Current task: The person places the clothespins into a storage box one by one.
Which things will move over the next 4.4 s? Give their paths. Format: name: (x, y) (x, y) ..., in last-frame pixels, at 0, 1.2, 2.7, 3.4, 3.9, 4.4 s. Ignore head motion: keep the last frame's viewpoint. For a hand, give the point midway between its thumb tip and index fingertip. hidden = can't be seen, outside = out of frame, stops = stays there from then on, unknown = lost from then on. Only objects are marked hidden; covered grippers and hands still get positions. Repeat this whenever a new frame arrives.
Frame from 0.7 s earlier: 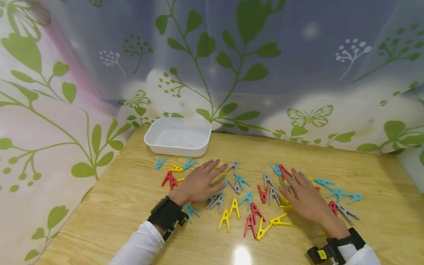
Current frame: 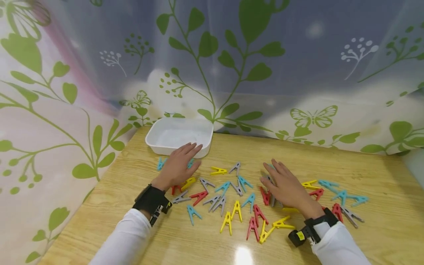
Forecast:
white plastic storage box: (180, 136) (190, 138) (247, 145) (247, 144) (250, 146) (248, 152)
left hand: (202, 153) (198, 153) (255, 158) (227, 124) (224, 129) (217, 142)
right hand: (260, 170) (258, 172) (279, 175) (262, 163) (269, 159) (276, 154)

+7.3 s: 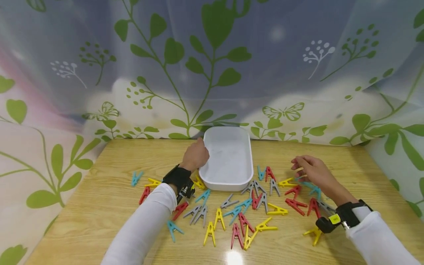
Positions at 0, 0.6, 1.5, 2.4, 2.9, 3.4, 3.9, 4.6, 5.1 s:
blue clothespin: (304, 182) (304, 182) (303, 180) (247, 151) (228, 159) (228, 166) stops
left hand: (203, 143) (204, 144) (206, 146) (206, 148) stops
right hand: (290, 158) (307, 165) (302, 180) (248, 154) (232, 155) (250, 151) (305, 168) (318, 191) (316, 188)

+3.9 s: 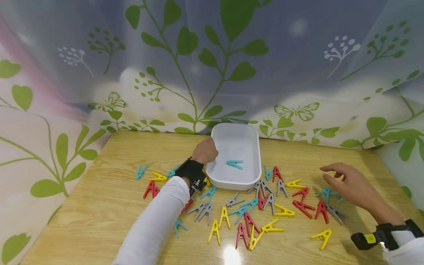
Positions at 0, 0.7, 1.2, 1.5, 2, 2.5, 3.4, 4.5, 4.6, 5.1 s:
blue clothespin: (338, 197) (342, 195) (342, 193) (320, 174) (244, 162) (239, 175) stops
blue clothespin: (325, 194) (325, 194) (325, 194) (325, 194) (325, 194) (325, 194) (326, 190) (311, 174) (297, 163) (245, 162)
right hand: (314, 170) (326, 194) (325, 191) (305, 172) (237, 164) (242, 164) (316, 185) (302, 176) (292, 170) (250, 164)

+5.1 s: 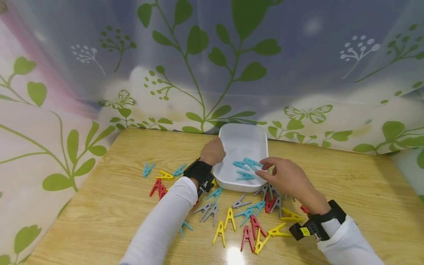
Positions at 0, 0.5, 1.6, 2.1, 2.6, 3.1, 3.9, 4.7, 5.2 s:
blue clothespin: (252, 163) (231, 174) stops
gray clothespin: hidden hidden (345, 219) (343, 212) (299, 171) (252, 165) stops
right hand: (257, 166) (277, 166) (338, 219) (337, 214) (295, 174) (258, 163) (292, 173) (325, 219) (325, 223)

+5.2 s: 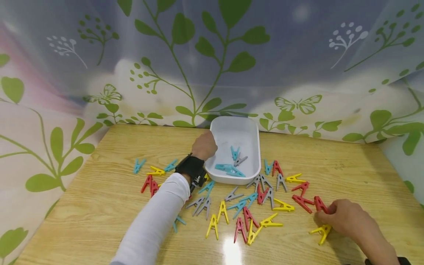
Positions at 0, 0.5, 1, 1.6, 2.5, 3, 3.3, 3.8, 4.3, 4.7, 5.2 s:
red clothespin: (321, 205) (280, 157) (240, 166) stops
yellow clothespin: (322, 233) (322, 233) (322, 233) (322, 233) (322, 233) (307, 203) (275, 168) (232, 170) (221, 172) stops
right hand: (315, 211) (277, 165) (252, 158) (288, 176) (310, 232) (297, 202) (266, 169) (236, 159) (267, 166) (294, 190) (300, 203)

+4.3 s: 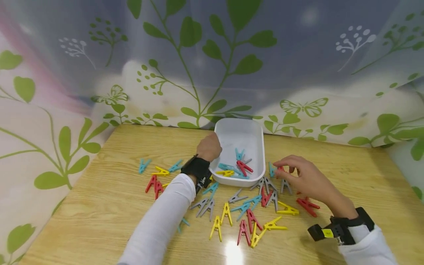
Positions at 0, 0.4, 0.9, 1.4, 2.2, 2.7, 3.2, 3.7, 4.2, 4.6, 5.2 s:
red clothespin: (307, 206) (307, 206) (308, 205) (301, 189) (254, 143) (246, 159) stops
red clothespin: (305, 192) (305, 192) (305, 192) (305, 192) (305, 192) (305, 192) (305, 192) (306, 193) (312, 193) (301, 174) (256, 150)
right hand: (271, 168) (299, 193) (305, 207) (300, 192) (254, 149) (270, 153) (290, 178) (294, 193) (296, 193) (288, 174) (248, 152)

